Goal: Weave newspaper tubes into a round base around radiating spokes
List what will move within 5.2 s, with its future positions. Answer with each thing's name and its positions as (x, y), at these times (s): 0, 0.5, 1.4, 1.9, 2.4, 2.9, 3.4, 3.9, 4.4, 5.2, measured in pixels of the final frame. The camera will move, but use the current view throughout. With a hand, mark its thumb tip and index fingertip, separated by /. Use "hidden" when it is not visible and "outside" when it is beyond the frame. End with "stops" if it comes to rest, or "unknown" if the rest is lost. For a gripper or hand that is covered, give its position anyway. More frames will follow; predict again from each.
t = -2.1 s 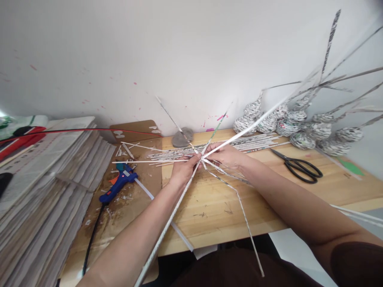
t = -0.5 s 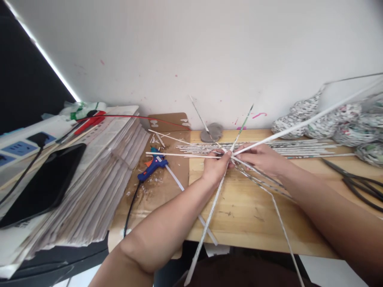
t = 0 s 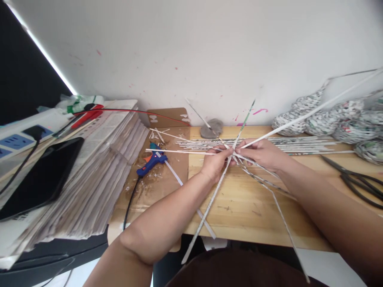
woven newspaper-tube base with radiating spokes: (233, 152) (234, 153) (233, 153) (234, 153) (241, 164) (241, 162) (245, 163) (246, 164) (249, 162) (267, 152)
left hand: (238, 146)/(231, 150) (238, 150)/(234, 152) (240, 151)/(230, 150) (241, 151)/(229, 149) (252, 166)/(244, 158) (247, 162)/(236, 158) (251, 164)/(241, 159) (254, 164)/(243, 160) (255, 160)/(245, 158) (260, 167)/(254, 142)
right hand: (232, 152)/(236, 155) (232, 152)/(234, 155) (232, 149)/(234, 154) (240, 158)/(241, 154) (355, 160)/(341, 158) outside (265, 185)/(248, 162) (258, 190)/(243, 164) (263, 172)/(258, 173) (265, 154)/(266, 154)

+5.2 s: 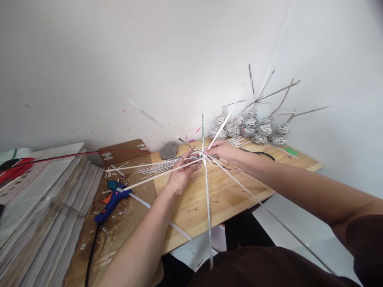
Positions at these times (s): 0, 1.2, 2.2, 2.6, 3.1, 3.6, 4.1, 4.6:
woven newspaper-tube base with radiating spokes: (203, 155) (190, 161) (192, 163) (189, 164) stops
left hand: (201, 165)/(195, 151) (192, 159)/(188, 160) (194, 160)/(191, 163) stops
right hand: (202, 156)/(204, 156) (190, 162)/(192, 162) (193, 164)/(191, 164) (198, 160)/(195, 161) (201, 161)/(199, 162) (201, 157)/(196, 155) (218, 148)/(212, 136) (205, 169)/(201, 166)

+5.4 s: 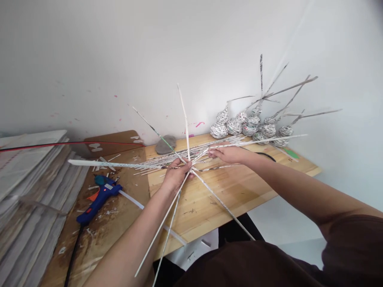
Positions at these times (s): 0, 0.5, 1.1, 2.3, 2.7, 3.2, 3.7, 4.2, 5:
left hand: (195, 162)/(188, 162) (196, 162)/(190, 163) (196, 163)/(190, 166) (194, 163)/(190, 167) (198, 163)/(192, 167) (198, 163)/(194, 167) (198, 164)/(194, 166) (196, 163)/(191, 166) (194, 160)/(189, 165)
right hand: (210, 151)/(207, 157) (221, 176)/(217, 177) (204, 168)/(208, 172) (207, 157)/(212, 161) (195, 165)/(196, 165) (200, 165)/(199, 166) (199, 164)/(200, 166) (201, 172)/(197, 172) (210, 179)/(200, 172)

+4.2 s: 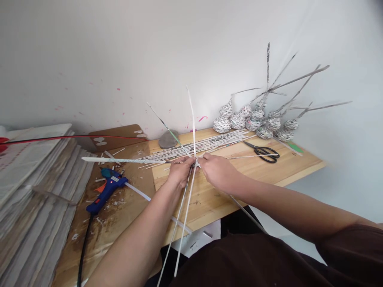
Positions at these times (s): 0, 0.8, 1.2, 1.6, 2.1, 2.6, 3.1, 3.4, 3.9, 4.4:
left hand: (200, 156)/(195, 159) (197, 153)/(192, 158) (199, 156)/(194, 161) (200, 157)/(195, 161) (201, 157)/(195, 160) (203, 157)/(196, 161) (208, 160)/(201, 163) stops
right hand: (204, 165)/(201, 165) (213, 172)/(204, 165) (225, 162)/(220, 164) (221, 178)/(225, 179) (221, 180)/(225, 186) (242, 193)/(237, 195) (214, 177)/(217, 183) (207, 169)/(206, 174) (211, 167)/(211, 171) (217, 173)/(217, 176)

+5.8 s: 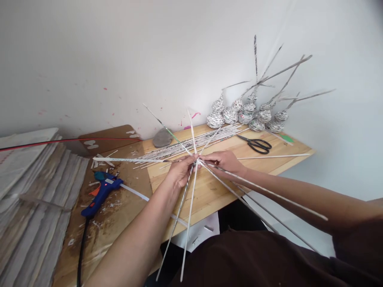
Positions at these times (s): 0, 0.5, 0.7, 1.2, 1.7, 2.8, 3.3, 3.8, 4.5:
woven newspaper-tube base with radiating spokes: (197, 160) (195, 155) (195, 155) (204, 144) (195, 133) (184, 149) (186, 152) stops
left hand: (201, 156)/(197, 157) (198, 150)/(193, 153) (198, 150)/(194, 153) (194, 154)/(194, 144) (179, 139)/(185, 137) (186, 149)/(182, 148) stops
right hand: (204, 164)/(198, 160) (196, 158)/(196, 156) (197, 154)/(197, 155) (205, 142)/(204, 144) (195, 133)/(196, 130) (185, 150)/(184, 147) (186, 152)/(184, 152) (185, 151)/(186, 154) (184, 150)/(186, 151)

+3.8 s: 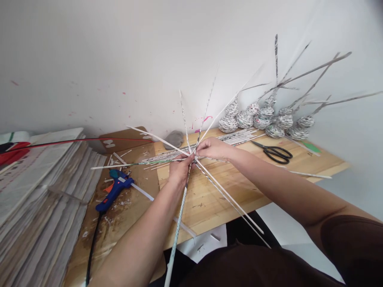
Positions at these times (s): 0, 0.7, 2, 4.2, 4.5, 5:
right hand: (195, 155)/(196, 158) (194, 154)/(196, 156) (196, 155)/(195, 157) (211, 167)/(207, 184) (211, 145)/(221, 151) (202, 159)/(204, 159)

